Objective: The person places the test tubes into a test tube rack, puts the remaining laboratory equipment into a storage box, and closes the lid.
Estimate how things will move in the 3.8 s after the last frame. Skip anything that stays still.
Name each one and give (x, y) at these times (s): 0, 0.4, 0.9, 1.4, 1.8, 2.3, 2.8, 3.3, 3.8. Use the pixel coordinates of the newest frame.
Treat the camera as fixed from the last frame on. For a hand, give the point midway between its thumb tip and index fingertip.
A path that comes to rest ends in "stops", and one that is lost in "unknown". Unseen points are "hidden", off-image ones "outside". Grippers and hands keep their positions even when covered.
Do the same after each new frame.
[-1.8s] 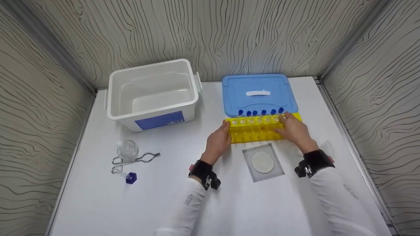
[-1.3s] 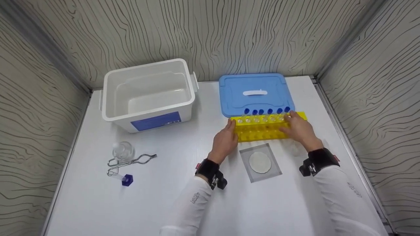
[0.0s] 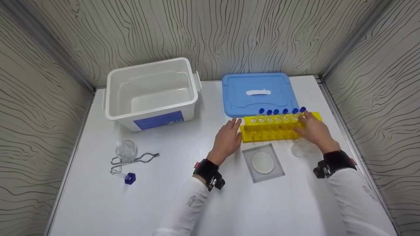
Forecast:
yellow test tube rack with blue-capped tubes: (281, 126) (285, 125) (293, 124) (298, 124) (300, 124) stops
left hand: (245, 131) (230, 124) (189, 115) (165, 112) (152, 114) (143, 118) (144, 120) (147, 121) (152, 122)
right hand: (301, 128) (305, 127) (312, 127) (317, 127) (320, 126) (323, 127) (331, 120) (334, 102) (303, 92)

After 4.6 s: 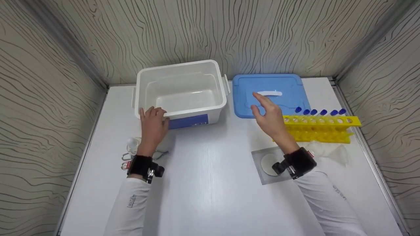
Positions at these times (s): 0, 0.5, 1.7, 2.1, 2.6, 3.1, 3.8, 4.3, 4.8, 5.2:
white plastic storage box: (181, 95) (188, 97) (201, 100) (203, 102) (206, 105) (206, 106) (207, 106) (208, 110) (209, 114) (208, 116)
left hand: (172, 121) (178, 122) (191, 126) (192, 128) (194, 131) (185, 119) (168, 106) (168, 110) (168, 116) (168, 119)
right hand: (257, 105) (241, 107) (250, 107) (253, 110) (256, 113) (259, 109) (255, 100) unknown

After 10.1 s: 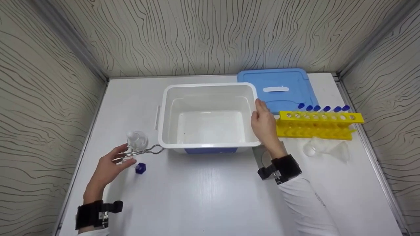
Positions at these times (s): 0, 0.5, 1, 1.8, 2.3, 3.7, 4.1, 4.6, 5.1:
small graduated cylinder with blue base: (135, 166) (135, 166) (130, 160) (137, 117) (167, 107) (182, 130) (182, 137) stops
left hand: (138, 158) (141, 167) (136, 163) (141, 119) (174, 110) (187, 129) (185, 137) (189, 140) (189, 132)

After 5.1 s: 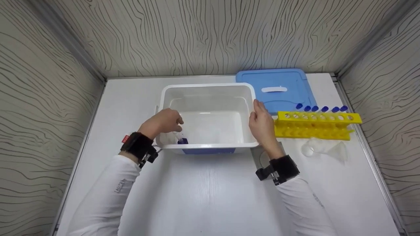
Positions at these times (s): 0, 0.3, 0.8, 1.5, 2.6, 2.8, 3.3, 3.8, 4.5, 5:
glass alcohol lamp with white cap: (135, 140) (135, 140) (135, 140) (135, 140) (135, 140) (135, 138) (134, 139) (132, 139) (123, 124) (133, 100)
left hand: (187, 133) (179, 115) (149, 112) (143, 130) (139, 137) (140, 138) (141, 140) (139, 139) (130, 124) (139, 100)

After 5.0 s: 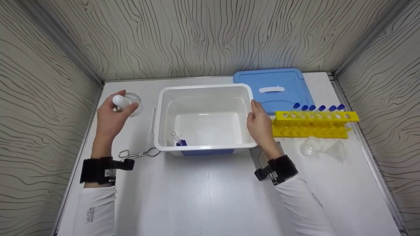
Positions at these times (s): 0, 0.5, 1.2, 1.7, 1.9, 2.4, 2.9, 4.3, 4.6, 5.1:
glass alcohol lamp with white cap: (128, 104) (168, 102) (200, 122) (202, 132) (204, 134) (203, 140) stops
left hand: (137, 103) (180, 105) (212, 129) (210, 136) (211, 140) (209, 146) (212, 146) (142, 107) (142, 131) (153, 151)

